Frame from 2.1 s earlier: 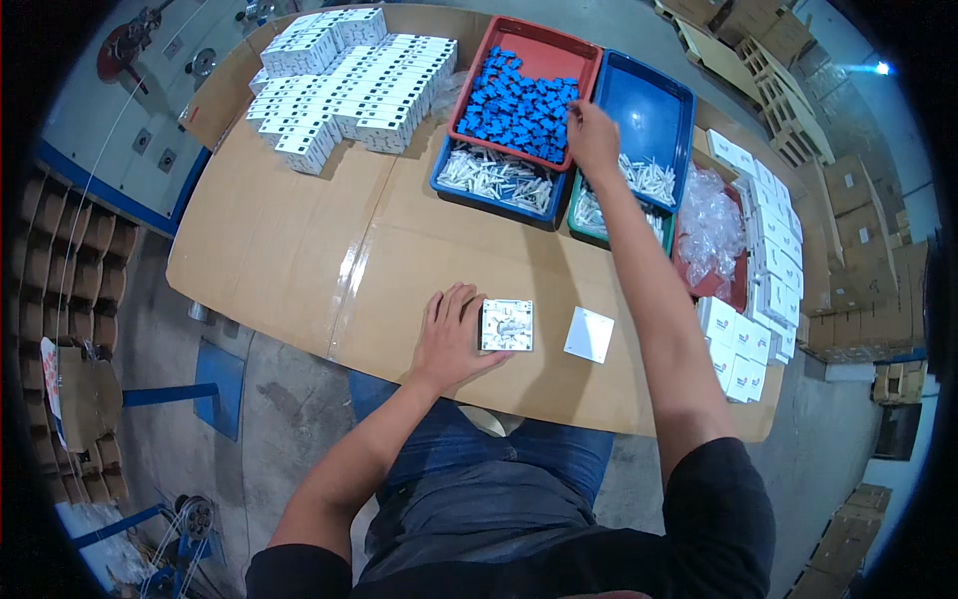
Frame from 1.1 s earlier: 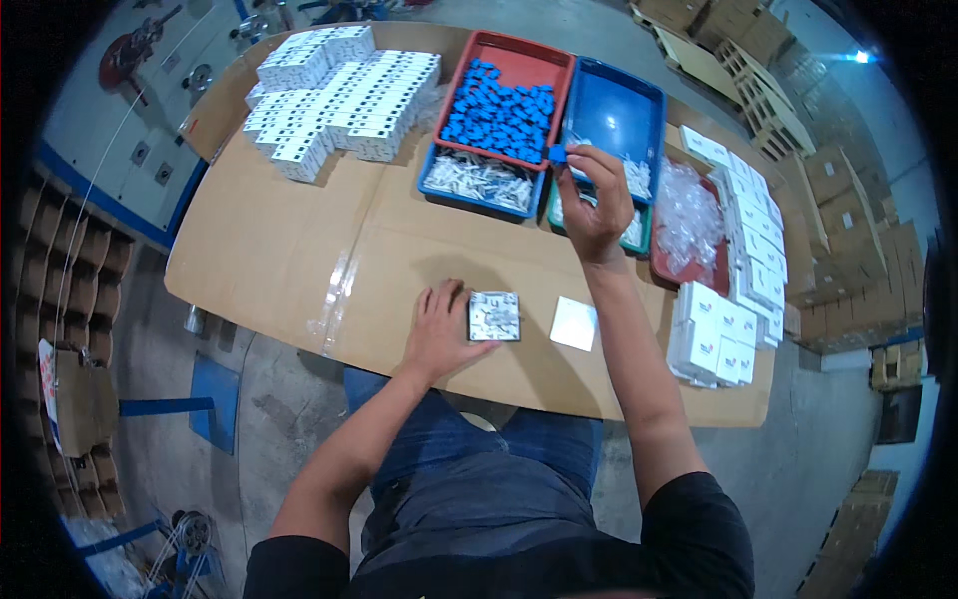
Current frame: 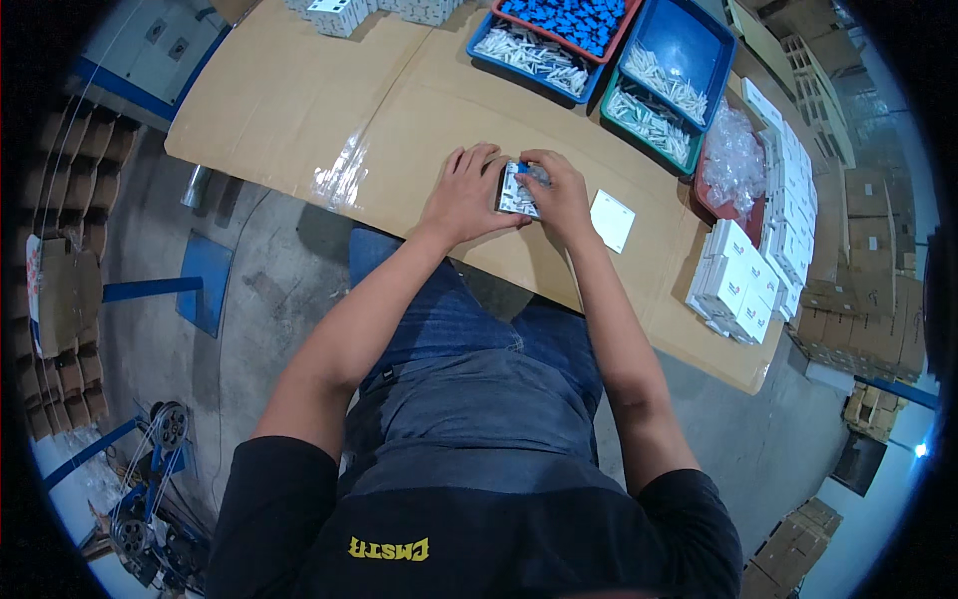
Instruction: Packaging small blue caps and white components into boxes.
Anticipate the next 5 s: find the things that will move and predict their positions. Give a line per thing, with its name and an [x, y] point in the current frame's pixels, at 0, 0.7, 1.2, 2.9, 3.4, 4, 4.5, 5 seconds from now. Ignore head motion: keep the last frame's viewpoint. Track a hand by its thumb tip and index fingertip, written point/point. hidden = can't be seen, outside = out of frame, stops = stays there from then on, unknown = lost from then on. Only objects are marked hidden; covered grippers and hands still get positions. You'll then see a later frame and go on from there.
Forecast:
small blue cap: [522, 168] [514, 169] [517, 163] [502, 160] [505, 159] [531, 205] hidden hidden
white plastic box base: [521, 190] [520, 188] [519, 186] [513, 184] [510, 182] [503, 197] [519, 207] [523, 211]
white box lid with logo: [611, 220] [611, 220] [611, 220] [614, 227] [625, 226] [628, 223] [548, 222] [548, 221]
right hand: [523, 175]/[527, 156] [517, 180]/[518, 163] [514, 181]/[522, 155] [625, 221]/[632, 216] [655, 226]/[626, 200] [662, 212]/[624, 182] [519, 222]/[552, 181] [512, 231]/[551, 182]

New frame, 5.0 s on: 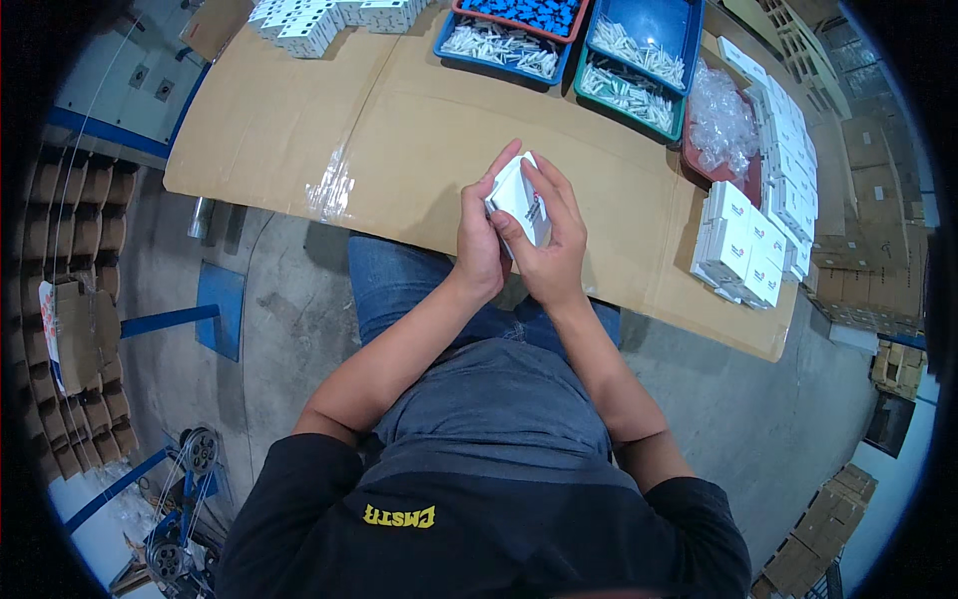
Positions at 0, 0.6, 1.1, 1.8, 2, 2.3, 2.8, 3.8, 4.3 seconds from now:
right hand: [490, 219]/[524, 165] [491, 229]/[513, 168] [507, 235]/[537, 166] [496, 244]/[521, 170] [496, 245]/[521, 171] [496, 244]/[515, 177] [492, 239]/[502, 180] [507, 241]/[532, 170] [504, 244]/[524, 177]

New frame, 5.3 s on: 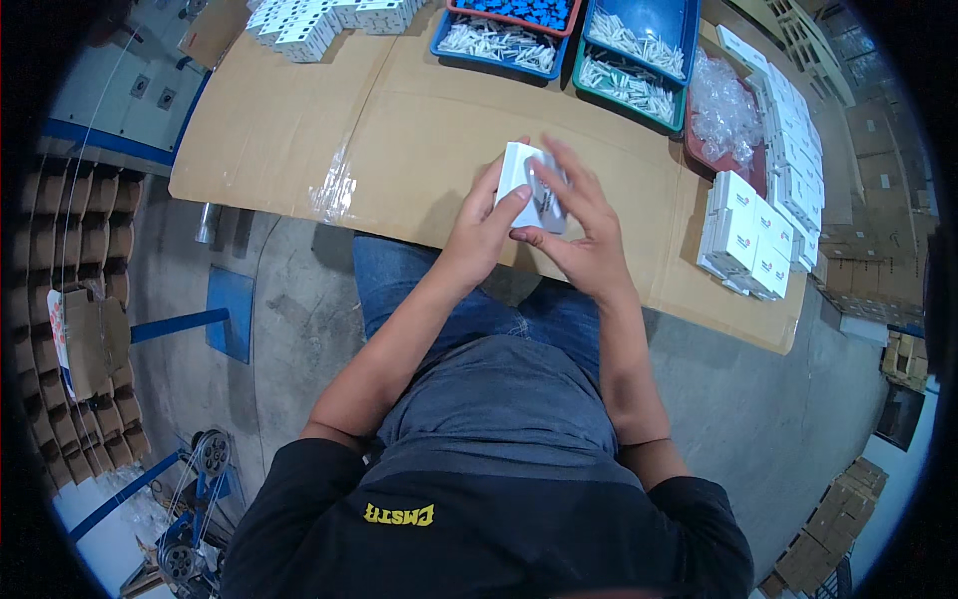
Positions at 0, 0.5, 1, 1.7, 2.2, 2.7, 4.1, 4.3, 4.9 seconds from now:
white plastic box base: [521, 186] [555, 160] [571, 207] [508, 171] [525, 126] outside outside outside hidden
white box lid with logo: [536, 189] [558, 169] [571, 197] [514, 177] [525, 131] outside outside outside hidden
left hand: [517, 188]/[511, 140] [519, 186]/[502, 153] [538, 219]/[539, 180] [504, 173]/[491, 155] [390, 148]/[376, 134] [363, 153]/[345, 138] [371, 164]/[349, 146] [365, 159]/[346, 142] [351, 153]/[339, 139]
right hand: [516, 232]/[541, 151] [576, 185]/[580, 164] [551, 235]/[564, 193] [531, 217]/[564, 164] [546, 143]/[547, 125] outside outside [365, 27]/[370, 29] [618, 162]/[615, 162]

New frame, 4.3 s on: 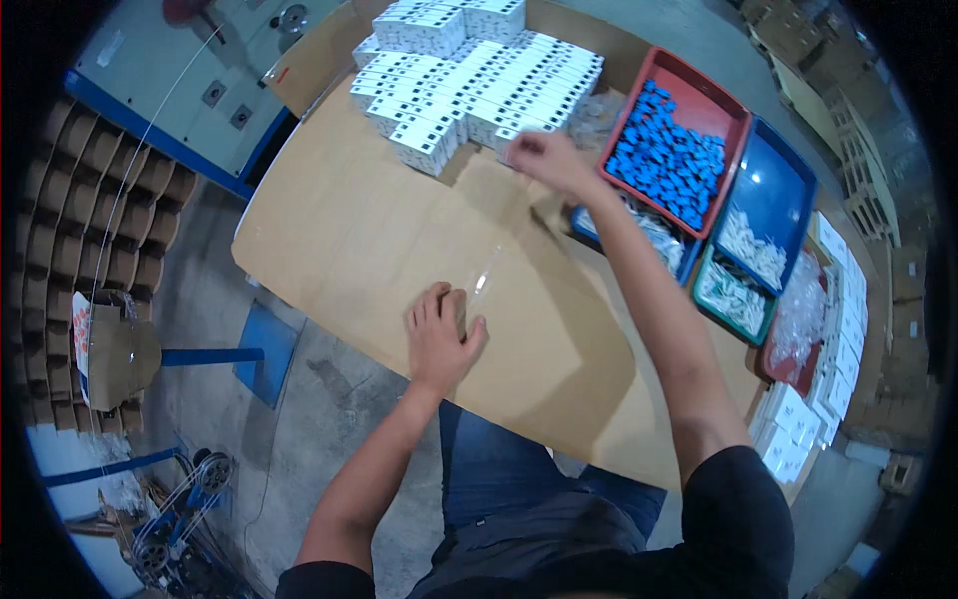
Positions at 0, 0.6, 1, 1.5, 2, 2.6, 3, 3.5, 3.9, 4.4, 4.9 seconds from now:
white plastic box base: hidden [799, 478] [794, 475] [799, 473] [776, 470] [706, 489] [704, 486] [705, 488] [701, 490] [693, 484] [688, 464]
white box lid with logo: [784, 455] [784, 455] [788, 456] [793, 458] [759, 443] [690, 446] [687, 442] [688, 442] [684, 443] [680, 439] [672, 421]
left hand: [480, 322]/[461, 294] [463, 305]/[452, 285] [456, 295]/[445, 276] [504, 325]/[487, 289] [698, 417]/[707, 409] [696, 423]/[706, 422] [694, 424]/[700, 425] [693, 437]/[700, 432] [688, 440]/[695, 434] [681, 436]/[688, 426] [672, 425]/[676, 385]
right hand: [506, 157]/[508, 158] [711, 392]/[707, 385] [786, 453]/[796, 454] [786, 466]/[795, 469] [764, 468]/[787, 443] [681, 476]/[717, 438] [667, 485]/[708, 433] [682, 496]/[708, 433] [686, 496]/[704, 433] [689, 490]/[696, 432] [671, 459]/[693, 405]

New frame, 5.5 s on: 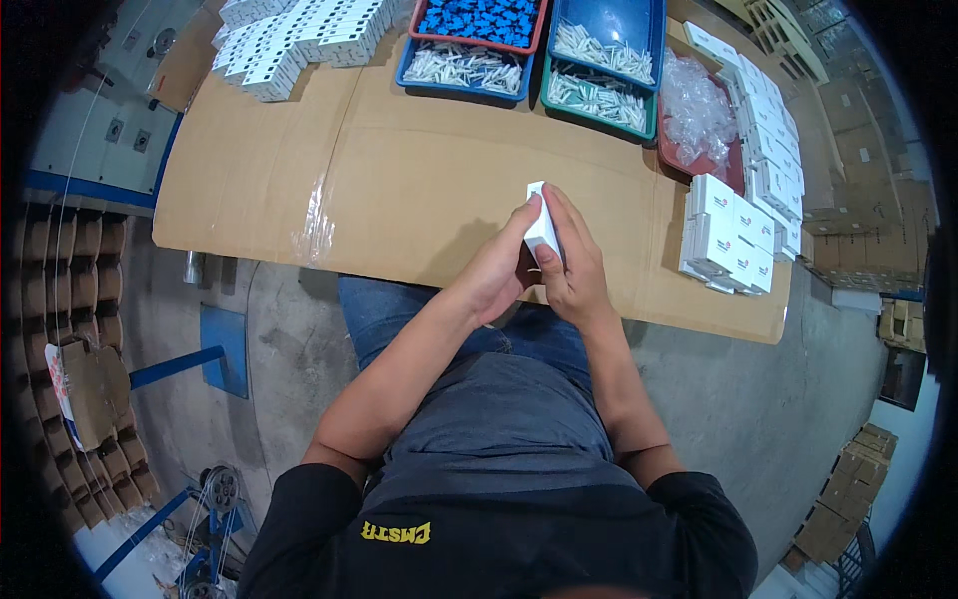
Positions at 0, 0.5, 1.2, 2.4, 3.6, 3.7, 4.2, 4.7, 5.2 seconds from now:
white plastic box base: [539, 225] [534, 233] [536, 209] [496, 220] [555, 243] [557, 241] [526, 239] [519, 234] [474, 202]
white box lid with logo: [549, 223] [546, 224] [523, 212] [508, 218] [564, 241] [565, 238] [540, 242] [579, 211] [561, 196]
left hand: [527, 197]/[558, 212] [523, 206]/[552, 214] [548, 263]/[498, 154] [488, 204]/[517, 209] [545, 285]/[537, 195] [554, 288]/[533, 191] [499, 208]/[547, 222] [480, 204]/[527, 212] [476, 206]/[427, 180]
right hand: [535, 242]/[545, 192] [550, 241]/[545, 193] [553, 247]/[552, 195] [522, 249]/[521, 209] [561, 252]/[549, 202] [553, 254]/[551, 199] [514, 273]/[537, 206] [579, 218]/[570, 177] [584, 225]/[593, 203]

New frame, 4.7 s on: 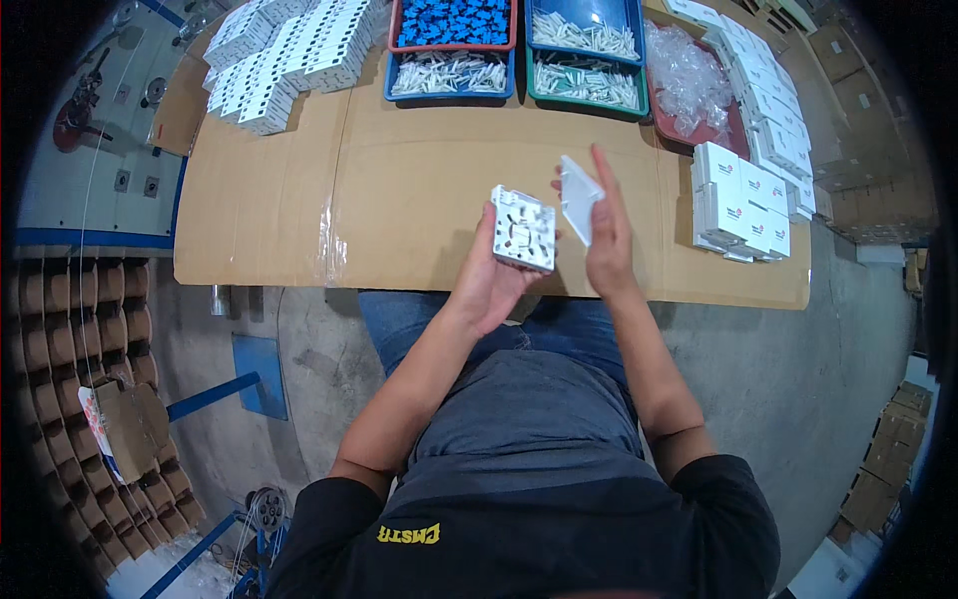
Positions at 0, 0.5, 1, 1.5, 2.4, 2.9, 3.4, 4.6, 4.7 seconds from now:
white plastic box base: [524, 229] [482, 202] [479, 190] stops
white box lid with logo: [579, 199] [568, 186] [589, 201] [605, 202] stops
small clear plastic bag: hidden hidden hidden hidden [693, 122] [570, 239] [568, 224] [555, 221] [556, 219]
left hand: [484, 204]/[533, 206] [485, 206]/[434, 187] [513, 223]/[452, 175] [508, 220]/[451, 173] [511, 209]/[487, 181] [562, 207]/[564, 209] [550, 201]/[549, 201] [545, 239]/[544, 229] [545, 240]/[542, 230]
right hand: [582, 205]/[569, 165] [596, 212]/[603, 188] [593, 233]/[593, 210] [708, 102]/[709, 94] [709, 123]/[717, 101] [586, 226]/[588, 198] [613, 200]/[607, 199] [561, 226]/[554, 229] [558, 228]/[552, 231]

